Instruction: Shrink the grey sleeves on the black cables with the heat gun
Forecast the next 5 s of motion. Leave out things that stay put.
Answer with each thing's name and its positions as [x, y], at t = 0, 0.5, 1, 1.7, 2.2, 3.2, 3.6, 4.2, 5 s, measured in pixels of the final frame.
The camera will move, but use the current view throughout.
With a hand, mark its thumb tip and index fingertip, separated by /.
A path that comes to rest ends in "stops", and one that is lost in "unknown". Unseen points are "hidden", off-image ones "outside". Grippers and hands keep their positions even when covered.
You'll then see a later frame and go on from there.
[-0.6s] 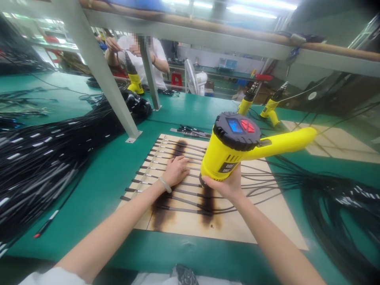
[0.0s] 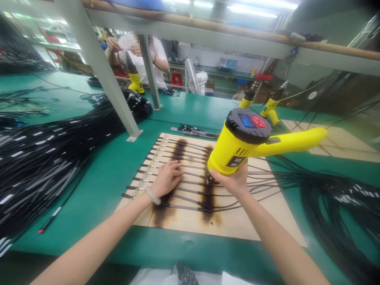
yellow heat gun: [239, 143] [240, 144] [241, 144] [241, 144] [232, 146] [242, 152] [243, 153] [244, 153] [246, 155]
left hand: [182, 176]/[185, 176] [185, 179]/[187, 179] [186, 180]/[188, 179] [185, 180]/[187, 181] [182, 181]/[184, 181] [186, 190]/[188, 190] stops
right hand: [211, 171]/[229, 152] [212, 171]/[230, 154] [212, 172]/[229, 155] [213, 173]/[230, 155] [206, 174]/[222, 157] [210, 183]/[225, 165] [211, 182]/[227, 167] [211, 183]/[225, 169] [213, 185]/[225, 171]

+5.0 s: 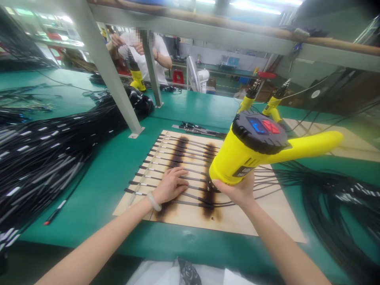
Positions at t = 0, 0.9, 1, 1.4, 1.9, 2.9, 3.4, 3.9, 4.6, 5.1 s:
yellow heat gun: [247, 150] [242, 139] [242, 138] [243, 140] [246, 153] [251, 158] [253, 161] [253, 163] [254, 165] [254, 167]
left hand: [187, 186]/[189, 186] [186, 187]/[189, 187] [186, 187]/[188, 187] [187, 186]/[189, 185] [182, 191]/[184, 191] [171, 187]/[173, 190] [170, 190]/[172, 192] [171, 193]/[174, 195] [168, 203]/[172, 202] [165, 218]/[169, 216]
right hand: [214, 179]/[226, 166] [213, 165]/[232, 149] [212, 164]/[232, 148] [213, 167]/[232, 151] [209, 185]/[226, 167] [214, 188]/[231, 167] [215, 191]/[231, 174] [215, 193]/[230, 176] stops

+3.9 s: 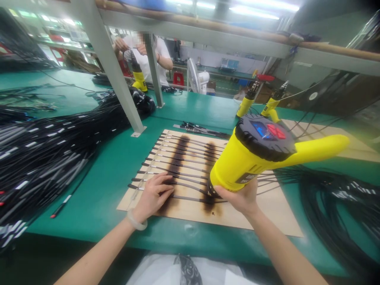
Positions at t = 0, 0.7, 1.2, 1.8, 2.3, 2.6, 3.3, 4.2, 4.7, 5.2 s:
left hand: [173, 188]/[175, 190] [170, 197]/[173, 196] [167, 212]/[171, 210] [166, 215]/[171, 210] [183, 187]/[189, 185] [187, 186]/[188, 185] [177, 189]/[177, 190] [176, 194]/[178, 194] [175, 195]/[177, 195] [166, 204]/[167, 202]
right hand: [215, 185]/[229, 169] [215, 187]/[229, 173] [216, 187]/[230, 171] [218, 186]/[231, 169] [216, 189]/[233, 167] [211, 190]/[223, 168] [217, 187]/[233, 165] [220, 188]/[240, 169] [222, 188]/[238, 167] [225, 186]/[238, 167]

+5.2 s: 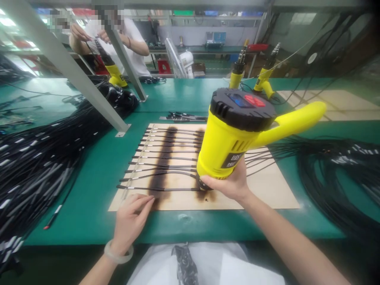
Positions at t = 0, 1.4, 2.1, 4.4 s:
yellow heat gun: [233, 136] [237, 127] [237, 125] [70, 148]
left hand: [153, 202]/[155, 199] [153, 207]/[155, 204] [151, 207]/[154, 203] [119, 191]/[118, 176]
right hand: [201, 177]/[216, 153] [204, 167]/[224, 139] [201, 161]/[221, 138] [231, 179]/[230, 176]

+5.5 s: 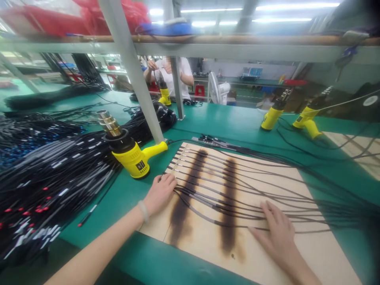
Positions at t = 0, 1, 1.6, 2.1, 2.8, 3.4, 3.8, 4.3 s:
bunch of black cables with grey sleeves: [209, 190] [208, 185] [208, 179] [208, 173] [211, 164] [214, 157] [216, 178] [220, 215]
left hand: [171, 188]/[179, 185] [168, 185]/[174, 186] [184, 166]/[185, 169] [182, 159]/[189, 156] [189, 152]/[192, 151] [191, 143]/[196, 141] [192, 156]/[200, 153] [176, 196]/[188, 190]
right hand: [253, 224]/[261, 205] [251, 211]/[257, 195] [248, 199]/[256, 185] [247, 188]/[254, 177] [246, 180]/[254, 171] [245, 180]/[253, 170] [237, 196]/[244, 176] [257, 221]/[252, 206]

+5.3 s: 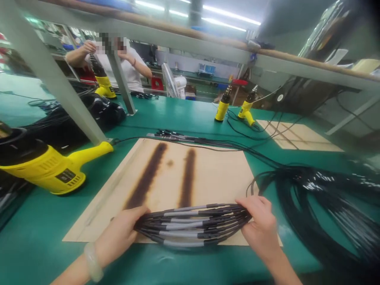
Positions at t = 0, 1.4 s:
bunch of black cables with grey sleeves: [184, 227] [195, 230]
left hand: [134, 230]/[149, 225] [153, 226]/[160, 221]
right hand: [248, 213]/[236, 204] [262, 222]/[249, 215]

